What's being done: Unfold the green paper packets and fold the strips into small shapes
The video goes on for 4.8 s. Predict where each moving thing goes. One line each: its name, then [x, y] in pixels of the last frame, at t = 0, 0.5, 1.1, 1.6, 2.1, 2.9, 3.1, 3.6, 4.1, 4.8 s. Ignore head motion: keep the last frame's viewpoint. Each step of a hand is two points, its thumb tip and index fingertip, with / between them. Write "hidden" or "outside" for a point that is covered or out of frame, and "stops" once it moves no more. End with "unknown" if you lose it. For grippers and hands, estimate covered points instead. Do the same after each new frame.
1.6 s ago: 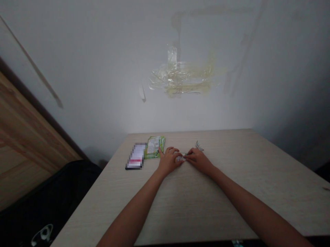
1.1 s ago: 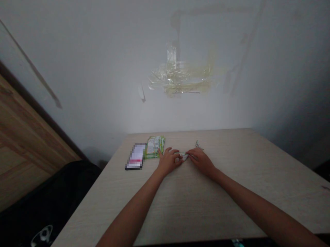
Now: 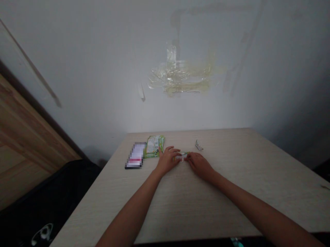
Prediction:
right hand: [189, 159]/[187, 159] [189, 160]/[187, 159] [187, 163]/[184, 164] [191, 160]/[189, 158] [187, 161]/[187, 160] [187, 154]/[188, 154] [187, 152]/[188, 152] [189, 152]/[189, 151] [188, 153]/[187, 152] [187, 157]/[186, 158]

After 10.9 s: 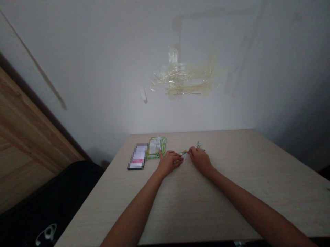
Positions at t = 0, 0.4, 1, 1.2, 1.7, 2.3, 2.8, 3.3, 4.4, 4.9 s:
right hand: [191, 152]/[191, 152] [191, 153]/[189, 154] [189, 160]/[188, 160] [189, 162]/[187, 162] [189, 163]/[187, 163] [190, 157]/[189, 157] [190, 153]/[190, 152] [190, 156]/[186, 154] [188, 162]/[184, 160] [187, 161]/[183, 160]

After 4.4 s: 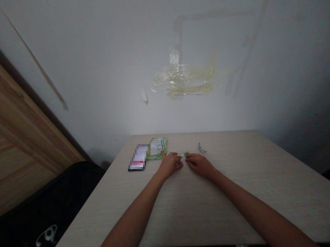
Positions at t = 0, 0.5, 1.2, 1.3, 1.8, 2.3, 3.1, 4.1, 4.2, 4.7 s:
left hand: [183, 165]/[182, 166] [182, 165]/[183, 166] [182, 164]/[183, 164] [182, 165]/[182, 163] [181, 162]/[182, 162] [182, 162]/[181, 161] [181, 162]/[184, 159] stops

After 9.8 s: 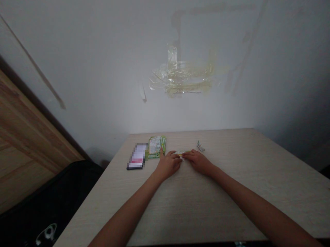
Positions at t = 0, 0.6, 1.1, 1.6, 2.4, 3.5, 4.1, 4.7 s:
left hand: [180, 163]/[184, 161] [181, 165]/[183, 161] [182, 166]/[184, 162] [180, 165]/[183, 160] [180, 164]/[182, 160] [174, 157]/[175, 154] [176, 160]/[178, 157] [177, 160]/[179, 158]

